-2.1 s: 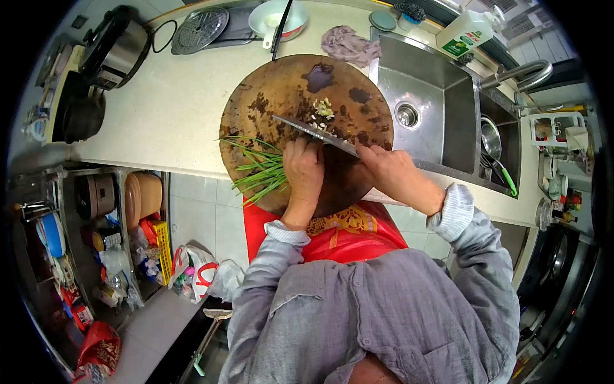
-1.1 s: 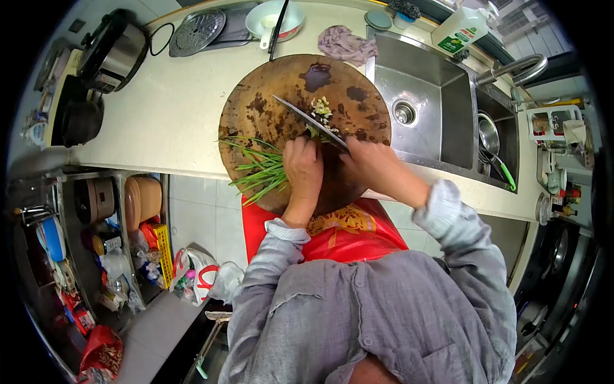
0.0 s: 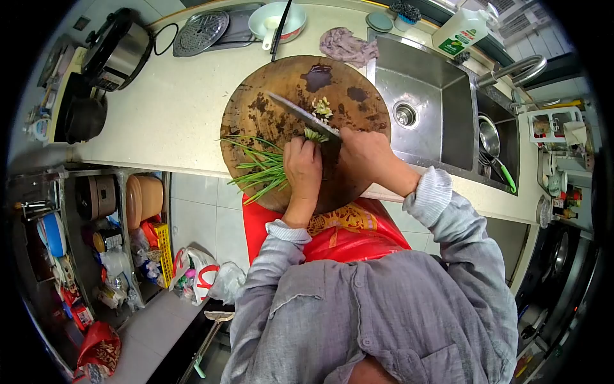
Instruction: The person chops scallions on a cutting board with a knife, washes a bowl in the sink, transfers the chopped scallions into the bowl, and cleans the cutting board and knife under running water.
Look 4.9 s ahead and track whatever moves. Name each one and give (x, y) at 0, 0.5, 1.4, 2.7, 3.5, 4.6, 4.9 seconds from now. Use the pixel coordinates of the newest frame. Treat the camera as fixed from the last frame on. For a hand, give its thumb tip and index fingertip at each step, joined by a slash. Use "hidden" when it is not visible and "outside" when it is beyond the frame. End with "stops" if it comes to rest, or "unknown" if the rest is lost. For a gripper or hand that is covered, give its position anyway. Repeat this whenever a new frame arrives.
steel cleaver with wooden handle: (307, 118) (299, 134) (304, 116) (304, 140) (300, 129) (300, 150) (293, 141)
left hand: (315, 147)/(313, 145) (315, 146)/(314, 141) (313, 149)/(312, 146) (313, 156)/(310, 152) (313, 162)/(311, 158) stops
right hand: (345, 150)/(348, 144) (345, 162)/(348, 154) (343, 143)/(349, 139) (352, 168)/(357, 162) (346, 157)/(350, 153) (353, 175)/(353, 167) (333, 164)/(335, 154)

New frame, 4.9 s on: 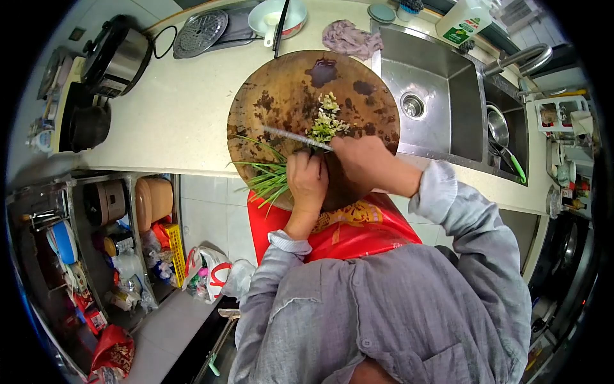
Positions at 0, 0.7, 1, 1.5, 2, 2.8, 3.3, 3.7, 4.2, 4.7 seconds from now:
steel cleaver with wooden handle: (300, 138) (317, 127) (310, 127) (306, 126) (296, 134) (292, 131) (303, 139) (293, 130) (294, 141) (295, 130)
left hand: (319, 160)/(320, 155) (321, 144)/(317, 140) (318, 148)/(312, 148) (317, 148)/(314, 150) (317, 151)/(316, 148) (315, 157)/(314, 150) (313, 155)/(310, 154) (313, 157)/(308, 156) (310, 158)/(308, 157) (311, 163)/(310, 156)
right hand: (342, 160)/(344, 150) (364, 158)/(363, 148) (362, 154)/(360, 146) (359, 156)/(356, 147) (340, 154)/(337, 145) (336, 151)/(335, 143) (353, 163)/(351, 157) (336, 154)/(336, 147) (343, 165)/(339, 156) (344, 159)/(343, 150)

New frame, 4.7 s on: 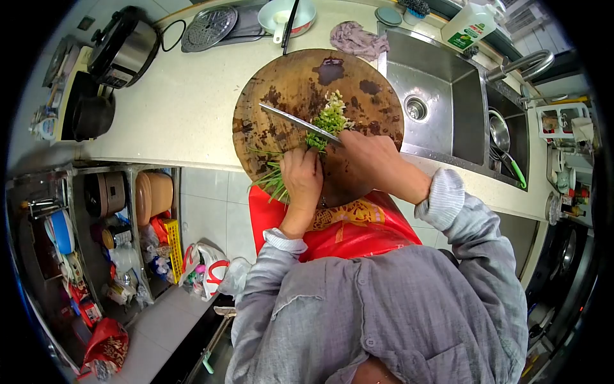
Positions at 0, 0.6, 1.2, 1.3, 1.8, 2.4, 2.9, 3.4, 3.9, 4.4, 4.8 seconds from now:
steel cleaver with wooden handle: (302, 124) (310, 140) (307, 132) (308, 143) (301, 134) (315, 131) (307, 128) (311, 116) (294, 134) (312, 130) (299, 124)
right hand: (350, 154)/(349, 145) (361, 168)/(359, 159) (356, 162)/(351, 152) (358, 171)/(355, 162) (345, 157)/(344, 147) (362, 161)/(359, 152) (356, 158)/(352, 148) (339, 141)/(347, 133) (341, 161)/(338, 152) (355, 158)/(353, 148) (339, 148)/(341, 138)

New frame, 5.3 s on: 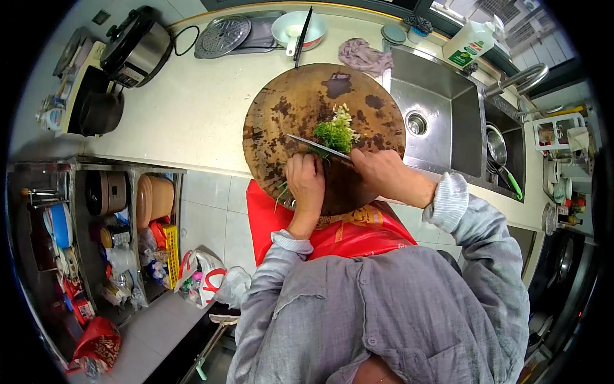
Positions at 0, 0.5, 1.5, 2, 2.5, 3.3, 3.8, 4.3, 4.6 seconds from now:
steel cleaver with wooden handle: (319, 147) (317, 142) (324, 141) (306, 148) (313, 144) (316, 152) (316, 152) (316, 142) (309, 145)
bunch of scallions: (287, 183) (316, 155) (319, 156) (311, 158) (314, 157) (311, 160) (310, 162) (314, 153) (313, 156)
left hand: (316, 160)/(314, 160) (316, 164)/(315, 162) (309, 159)/(309, 156) (312, 163)/(309, 161) (312, 167)/(311, 164) (310, 171)/(308, 168) (310, 174)/(310, 169) (312, 162)/(310, 160) (312, 166)/(311, 163)
right hand: (366, 172)/(363, 163) (359, 171)/(358, 161) (362, 173)/(364, 163) (347, 177)/(347, 167) (352, 174)/(356, 165) (361, 179)/(360, 169) (357, 173)/(357, 165) (359, 171)/(360, 162) (355, 174)/(354, 165)

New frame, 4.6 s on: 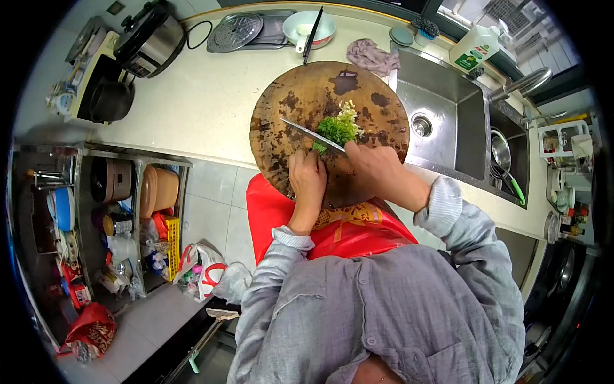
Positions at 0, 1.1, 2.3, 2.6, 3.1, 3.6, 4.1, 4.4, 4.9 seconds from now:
steel cleaver with wooden handle: (314, 135) (304, 142) (320, 137) (319, 143) (318, 150) (357, 97) (381, 117) (371, 126) (377, 134)
bunch of scallions: (318, 148) (315, 153) (316, 150) (314, 152) (309, 158) (306, 160) (292, 185) (271, 245) hidden
left hand: (316, 158)/(315, 155) (313, 161)/(310, 160) (313, 161)/(309, 159) (307, 159)/(306, 161) (307, 161)/(304, 159) (300, 162)/(299, 162) (285, 183)/(288, 180) (264, 250)/(265, 245) (267, 344)/(268, 343)
right hand: (358, 166)/(357, 157) (344, 167)/(345, 157) (362, 165)/(361, 155) (361, 168)/(359, 157) (357, 172)/(358, 162) (385, 125)/(385, 119) (394, 130)/(397, 118) (387, 137)/(393, 122) (279, 344)/(273, 340)

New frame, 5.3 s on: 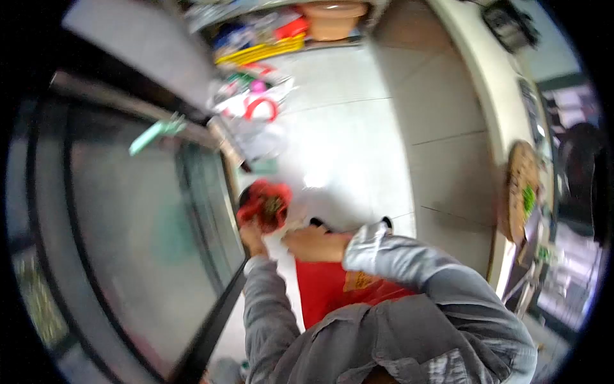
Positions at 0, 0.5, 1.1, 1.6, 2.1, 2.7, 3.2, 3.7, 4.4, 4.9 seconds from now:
steel cleaver with wooden handle: (531, 230) (531, 230) (531, 230) (537, 225) (536, 234) (545, 220) (545, 232) (548, 230) (547, 237) (549, 221)
pile of chopped scallions: (528, 200) (528, 200) (528, 200) (528, 200) (528, 200) (528, 200) (531, 208) (545, 205) (544, 215) (552, 213)
left hand: (253, 215)/(254, 223) (259, 214)/(260, 213) (279, 205)/(276, 203) (488, 173)/(487, 168) (526, 186)/(526, 183) (538, 229)/(539, 222) (539, 212)/(542, 199) (540, 246)/(545, 237) (545, 209)/(541, 194) (555, 199)/(551, 195)
right hand: (295, 251)/(292, 245) (290, 245)/(290, 234) (516, 238)/(521, 234) (530, 248)/(528, 242) (522, 254)/(527, 250) (534, 243)/(536, 238) (531, 262)/(539, 255) (539, 260)/(544, 251) (536, 269)/(544, 259) (536, 249)/(545, 241)

